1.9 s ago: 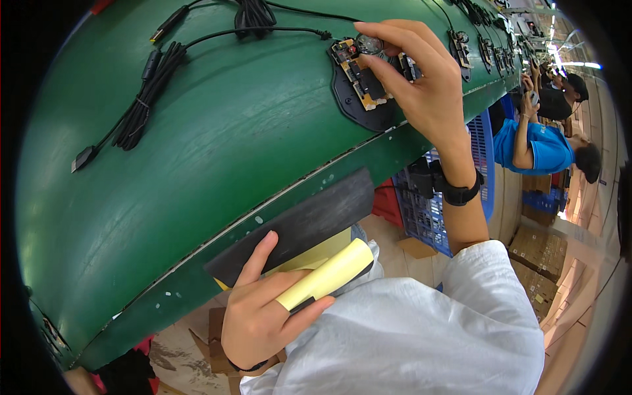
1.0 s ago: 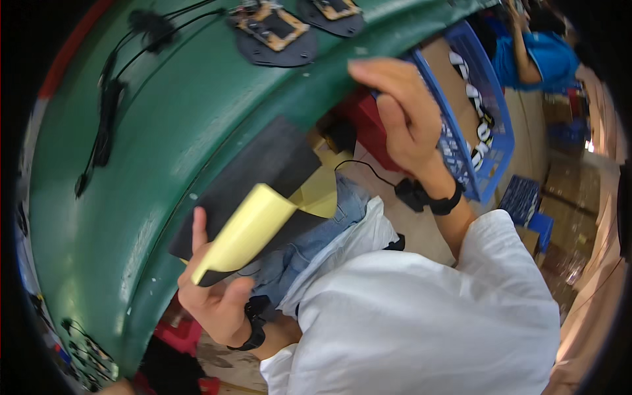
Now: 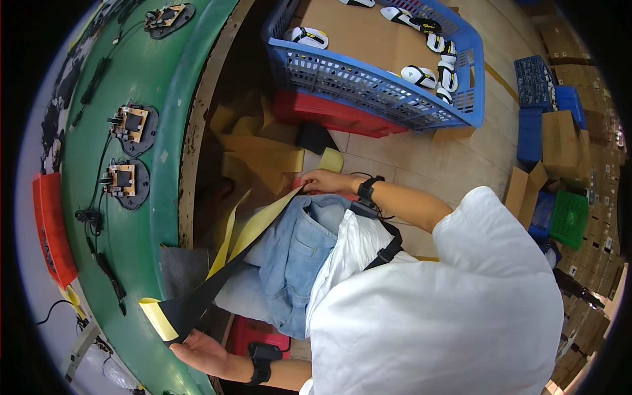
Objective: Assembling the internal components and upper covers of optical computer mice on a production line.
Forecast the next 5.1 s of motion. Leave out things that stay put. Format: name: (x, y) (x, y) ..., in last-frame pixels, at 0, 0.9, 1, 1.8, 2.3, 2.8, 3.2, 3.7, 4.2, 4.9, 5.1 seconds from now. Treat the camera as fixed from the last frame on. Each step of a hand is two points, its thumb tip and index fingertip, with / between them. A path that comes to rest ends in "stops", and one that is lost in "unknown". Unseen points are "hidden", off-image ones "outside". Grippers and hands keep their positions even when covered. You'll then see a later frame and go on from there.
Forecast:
black foam strip with yellow backing: (207, 284) (183, 287) (183, 289) (204, 298) (216, 272) (195, 305) (189, 309) (186, 305) (174, 311) (186, 304) (190, 301)
mouse base with circuit board and cable: hidden hidden hidden outside outside outside outside outside outside (130, 328) (125, 326)
left hand: (171, 352)/(163, 324) (167, 333)/(164, 316) (174, 333)/(175, 321) (227, 347)/(194, 323) (230, 328)/(217, 311) (222, 317)/(223, 325) (221, 312)/(220, 326) (206, 312)/(212, 312) (179, 314)/(194, 308) (207, 316)/(186, 300) (219, 319)/(199, 309)
right hand: (302, 192)/(300, 191) (257, 225)/(247, 216) (237, 262)/(226, 251) (251, 291)/(240, 282) (258, 253)/(242, 251) (181, 289)/(176, 284) (204, 317)/(190, 320) (158, 391)/(149, 379) (195, 393)/outside (120, 297)/(113, 293) (112, 284)/(111, 276)

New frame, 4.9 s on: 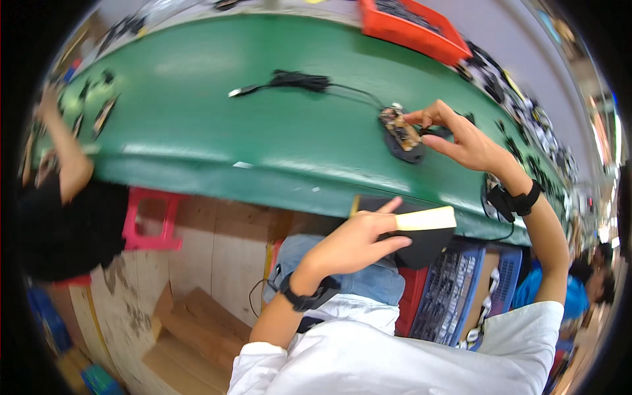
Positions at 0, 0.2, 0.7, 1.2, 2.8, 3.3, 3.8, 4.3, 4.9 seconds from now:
black foam strip with yellow backing: (415, 225) (413, 228) (409, 228) (408, 229) (427, 225) (431, 224) (430, 227) (401, 228) (395, 227)
mouse base with circuit board and cable: (401, 132) (416, 136) stops
small black foam pad: (437, 131) (435, 139) (413, 135) (415, 136) hidden hidden hidden (436, 141) (436, 141)
mouse scroll wheel: hidden hidden hidden hidden hidden hidden hidden (443, 207) (452, 153)
left hand: (405, 247)/(416, 225) (391, 254)/(403, 234) (390, 255)/(401, 237) (391, 256)/(400, 243) (420, 234)/(413, 227) (427, 235)/(409, 236) (429, 238)/(426, 227) (394, 258)/(396, 253) (388, 259)/(387, 256)
right hand: (424, 138)/(421, 123) (438, 137)/(434, 134) (414, 129)/(405, 113) (416, 129)/(409, 108) unknown

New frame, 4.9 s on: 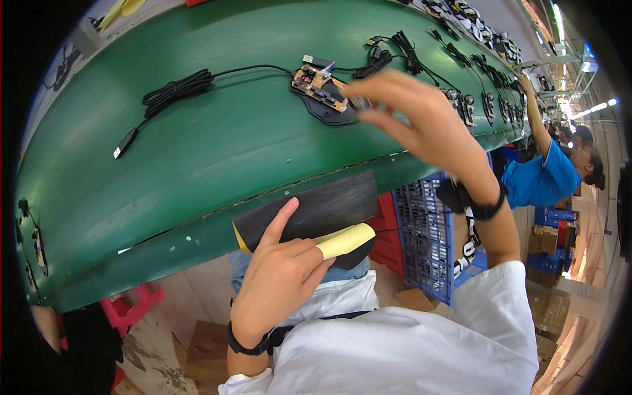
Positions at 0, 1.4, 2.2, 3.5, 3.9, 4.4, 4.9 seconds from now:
black foam strip with yellow backing: (324, 219) (317, 220) (307, 223) (300, 237) (287, 238) (295, 230) (298, 223)
mouse base with circuit board and cable: (322, 94) (322, 94) (336, 80) (373, 82) stops
mouse scroll wheel: (359, 102) (326, 71) stops
left hand: (330, 260)/(327, 257) (326, 257)/(322, 253) (302, 260)/(304, 251) (296, 282)/(297, 238) (282, 280)/(279, 247) (265, 279)/(269, 250) (267, 295)/(282, 245)
right hand: (364, 121)/(352, 97) (369, 95)/(356, 76) (339, 102)/(327, 81) (321, 259)/(302, 241) (312, 256)/(292, 237) (313, 254)/(316, 206) (305, 248)/(296, 228)

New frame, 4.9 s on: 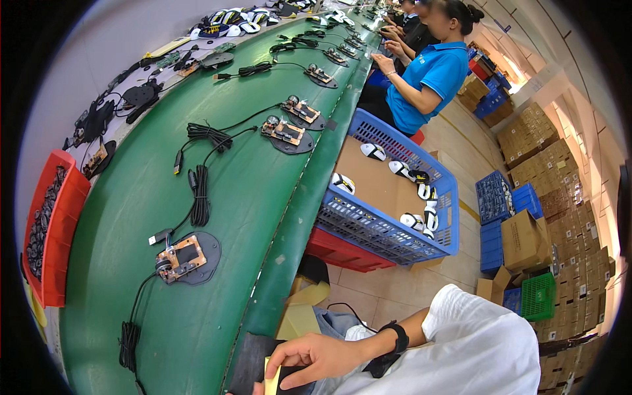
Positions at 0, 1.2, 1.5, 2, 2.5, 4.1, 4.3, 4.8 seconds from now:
black foam strip with yellow backing: (267, 369) (269, 383) (263, 380) (265, 391) (276, 377) (277, 378) (281, 377) (271, 380)
left hand: outside/(272, 391) outside/(273, 387) outside/(272, 392) outside (308, 390)/(291, 385) outside/(293, 389) outside/(296, 388) outside/(286, 390)
right hand: (284, 385)/(267, 376) (272, 366)/(263, 358) (247, 344)/(245, 341) (269, 366)/(263, 364) outside outside outside unknown

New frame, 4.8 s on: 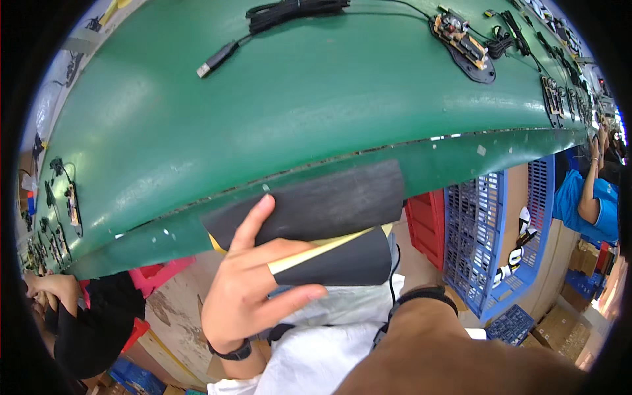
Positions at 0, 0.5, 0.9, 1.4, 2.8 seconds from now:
black foam strip with yellow backing: (321, 229) (305, 228) (349, 264) (354, 226) (347, 241)
left hand: (322, 294)/(322, 256) (315, 292)/(312, 259) (356, 282)/(338, 270) (383, 255)/(357, 247) (373, 275)/(336, 269)
right hand: outside/(198, 374) outside (146, 385)/(135, 308) (99, 203)/(87, 187) (112, 147)/(95, 170)

